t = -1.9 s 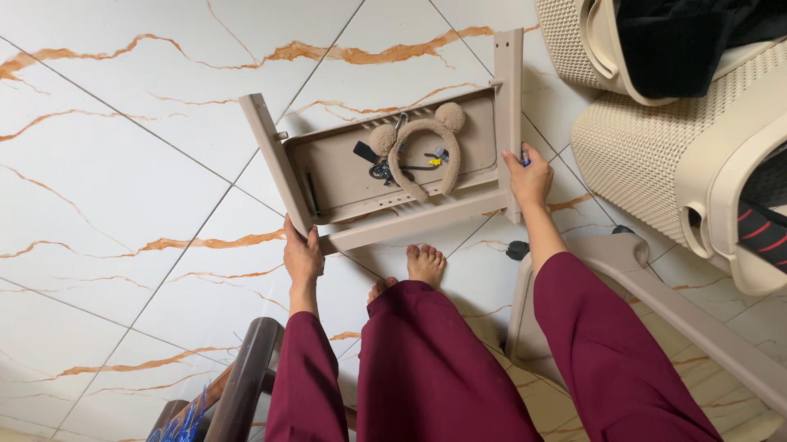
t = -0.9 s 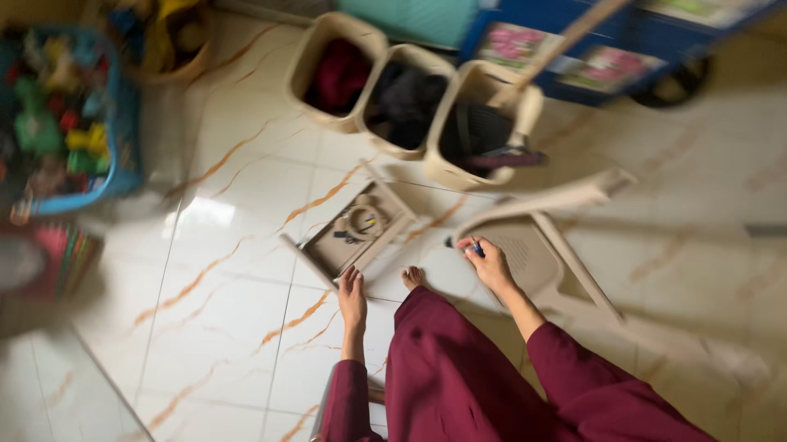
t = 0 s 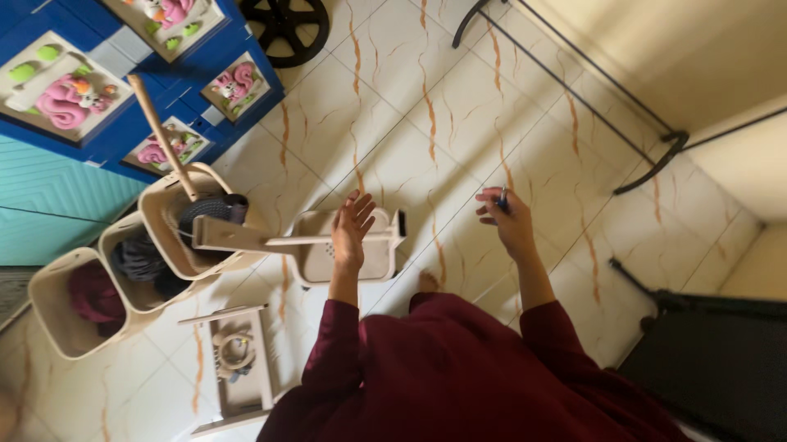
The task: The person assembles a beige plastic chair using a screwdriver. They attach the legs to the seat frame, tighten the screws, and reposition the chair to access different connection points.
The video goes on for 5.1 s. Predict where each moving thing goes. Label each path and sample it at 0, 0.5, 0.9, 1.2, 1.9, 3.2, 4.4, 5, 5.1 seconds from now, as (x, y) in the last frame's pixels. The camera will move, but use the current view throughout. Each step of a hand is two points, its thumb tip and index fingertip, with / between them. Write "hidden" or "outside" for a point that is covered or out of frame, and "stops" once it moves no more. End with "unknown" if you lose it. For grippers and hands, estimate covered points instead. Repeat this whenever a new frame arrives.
beige H-shaped plastic frame: (314, 239) (314, 239) (314, 239) (314, 239) (314, 239) (338, 227) (339, 218) (342, 226) (341, 228)
beige perforated seat base with two posts: (344, 252) (344, 252) (344, 252) (344, 252) (344, 252) (342, 242) stops
small blue-handled screwdriver: (503, 201) (468, 102) (370, 68) (307, 117) (320, 149) (385, 233) (396, 232) stops
left hand: (344, 203)/(356, 192) (328, 148)/(332, 143) (287, 187)/(283, 182) (335, 270)/(321, 276) (430, 169)/(422, 183) (414, 228)/(406, 250) (407, 224)/(402, 254) stops
right hand: (488, 201)/(485, 193) (457, 107)/(451, 106) (365, 79)/(360, 85) (312, 127)/(308, 134) (326, 144)/(328, 152) (386, 231)/(389, 233) (392, 231)/(393, 227) stops

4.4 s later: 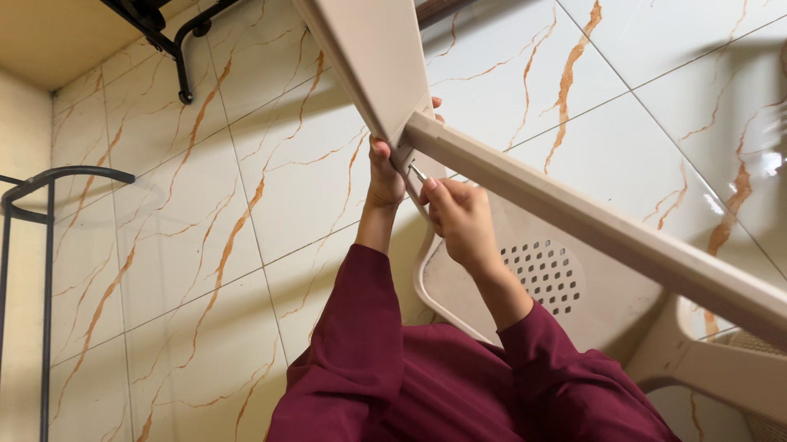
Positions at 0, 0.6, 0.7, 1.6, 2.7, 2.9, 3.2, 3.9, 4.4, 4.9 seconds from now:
beige H-shaped plastic frame: (603, 231) (598, 200) (604, 199) (635, 224) outside outside (784, 240) (713, 137) (734, 163) (728, 206)
beige perforated seat base with two posts: (539, 276) (538, 268) (540, 268) (552, 287) (589, 290) (593, 286) (577, 273) (562, 220) (554, 228) (552, 267)
small blue-handled screwdriver: (424, 179) (424, 177) (432, 187) (441, 179) (438, 190) (432, 180) (425, 179) (405, 171) (410, 172) (449, 166)
left hand: (378, 151)/(430, 106) (380, 145)/(429, 101) (387, 148)/(433, 101) (366, 112)/(436, 68) (361, 135)/(423, 88) (357, 126)/(423, 74) (346, 92)/(413, 67) (327, 57)/(399, 65) (339, 57)/(406, 63) (392, 48)/(418, 62)
right hand: (432, 182)/(426, 199) (432, 177)/(423, 195) (429, 184)/(425, 192) (440, 183)/(444, 183) (440, 189)/(433, 193) (434, 185)/(433, 185) (423, 184)/(429, 183) (410, 171)/(407, 195) (416, 176)/(414, 188) (407, 191)/(442, 159)

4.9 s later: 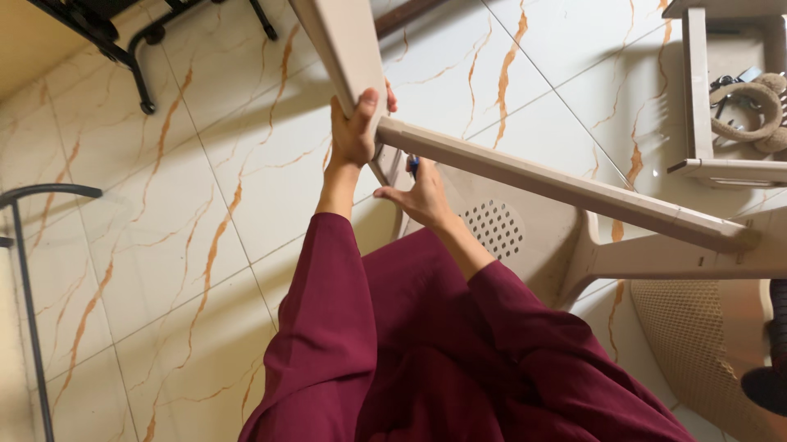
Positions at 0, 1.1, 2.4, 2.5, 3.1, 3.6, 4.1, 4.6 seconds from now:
beige H-shaped plastic frame: (559, 184) (549, 181) (501, 82) (513, 81) (528, 64) (613, 126) (618, 143) (559, 140)
beige perforated seat base with two posts: (488, 230) (498, 240) (469, 185) (476, 182) (491, 175) (517, 211) (529, 218) (501, 213)
small blue-handled screwdriver: (413, 163) (460, 206) (441, 206) (438, 210) (470, 221) hidden hidden hidden
left hand: (371, 91)/(387, 92) (371, 103)/(356, 74) (385, 144)/(347, 143) (412, 155)/(363, 142) (425, 190)/(428, 176) (561, 262)/(571, 254) (475, 75)/(457, 46) (412, 101)/(399, 99)
right hand: (382, 185)/(407, 158) (440, 209)/(449, 198) (420, 208)/(433, 203) (409, 212)/(421, 206) (444, 224)/(462, 214) (702, 286)/(688, 261) (735, 277)/(715, 259) (715, 220)/(687, 212)

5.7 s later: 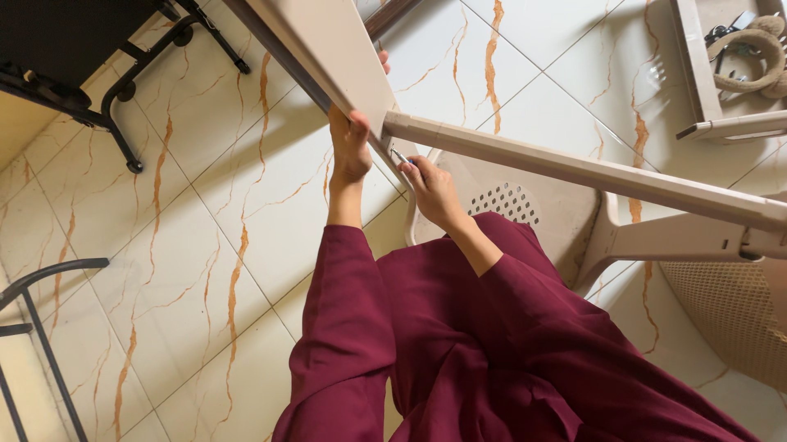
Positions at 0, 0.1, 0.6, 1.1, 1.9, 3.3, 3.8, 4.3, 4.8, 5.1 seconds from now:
beige H-shaped plastic frame: (584, 169) (582, 171) (569, 158) (579, 154) (573, 154) (630, 140) (621, 214) (442, 290) (335, 327) (305, 372)
small blue-handled screwdriver: (403, 160) (404, 162) (390, 157) (395, 157) outside outside outside (713, 251) (469, 329) (419, 354)
left hand: (353, 119)/(367, 65) (357, 105)/(369, 51) (366, 62)/(371, 58) (369, 66)/(376, 56) (386, 66)/(379, 39) outside/(375, 14) (350, 97)/(377, 99) (249, 280)/(216, 265) (407, 313)/(403, 285) (237, 361)/(214, 381)
right hand: (406, 166)/(404, 164) (402, 166)/(404, 162) (393, 161)/(389, 170) (400, 157)/(394, 178) outside outside outside (637, 254)/(682, 231) (394, 363)/(436, 307) (372, 394)/(388, 352)

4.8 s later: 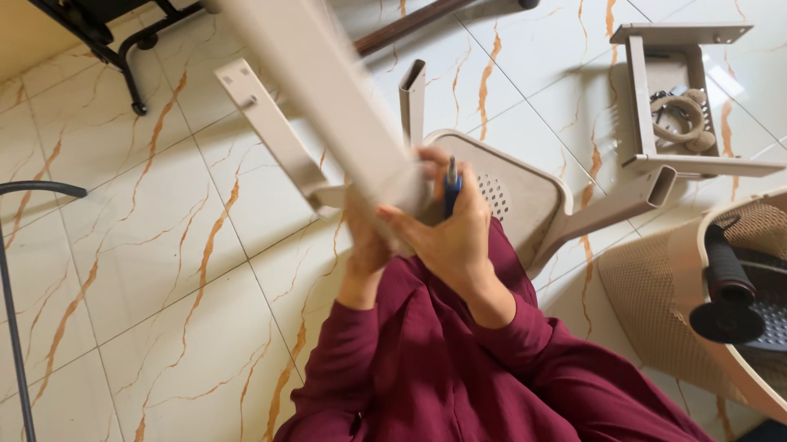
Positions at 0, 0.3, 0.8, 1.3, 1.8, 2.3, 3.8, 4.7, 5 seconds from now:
beige H-shaped plastic frame: (344, 190) (304, 243) (271, 308) (465, 283) (463, 292) (473, 282) (467, 279) stops
small blue-handled screwdriver: (451, 187) (406, 226) (356, 278) (478, 280) (469, 279) (390, 284) (378, 293) stops
left hand: (398, 206)/(400, 181) (250, 219)/(230, 225) (116, 378)/(69, 338) (329, 242)/(331, 232) (379, 240)/(377, 249) (364, 246)/(370, 250) (365, 292)/(355, 282) (358, 282)/(364, 288) (356, 281)/(363, 288)
right hand: (390, 210)/(430, 167) (362, 254)/(381, 220) (357, 282)/(357, 262) (493, 286)/(488, 275) (464, 298)/(473, 274) (383, 287)/(400, 290) (375, 296)/(393, 297) stops

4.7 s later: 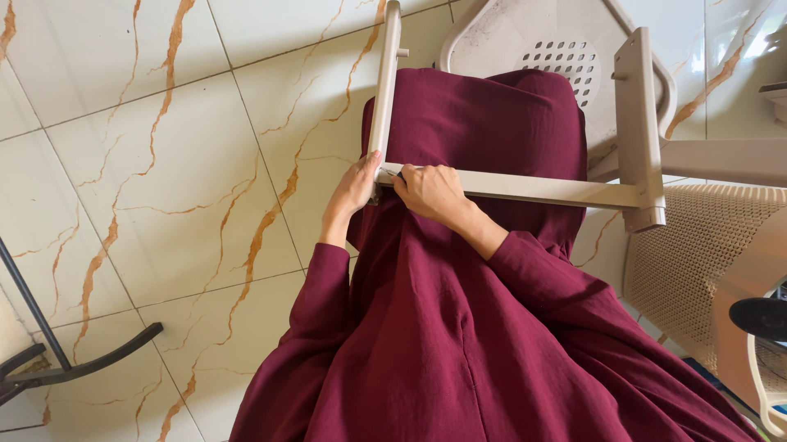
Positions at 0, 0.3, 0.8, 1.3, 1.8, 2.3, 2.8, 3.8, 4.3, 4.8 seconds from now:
beige H-shaped plastic frame: (510, 187) (511, 186) (504, 178) (499, 173) (491, 170) (588, 59) outside outside outside hidden
small blue-handled screwdriver: (397, 174) (393, 176) (384, 177) (385, 172) (441, 157) (620, 15) outside outside hidden hidden
left hand: (375, 152)/(378, 158) (374, 152)/(378, 158) (370, 157)/(367, 164) (375, 165)/(365, 165) (365, 177)/(351, 172) (446, 5)/outside outside outside unknown
right hand: (393, 179)/(414, 183) (391, 183)/(413, 184) (385, 181)/(406, 183) (386, 176)/(402, 177) (440, 181)/(451, 153) (560, 76)/(606, 47) outside outside unknown

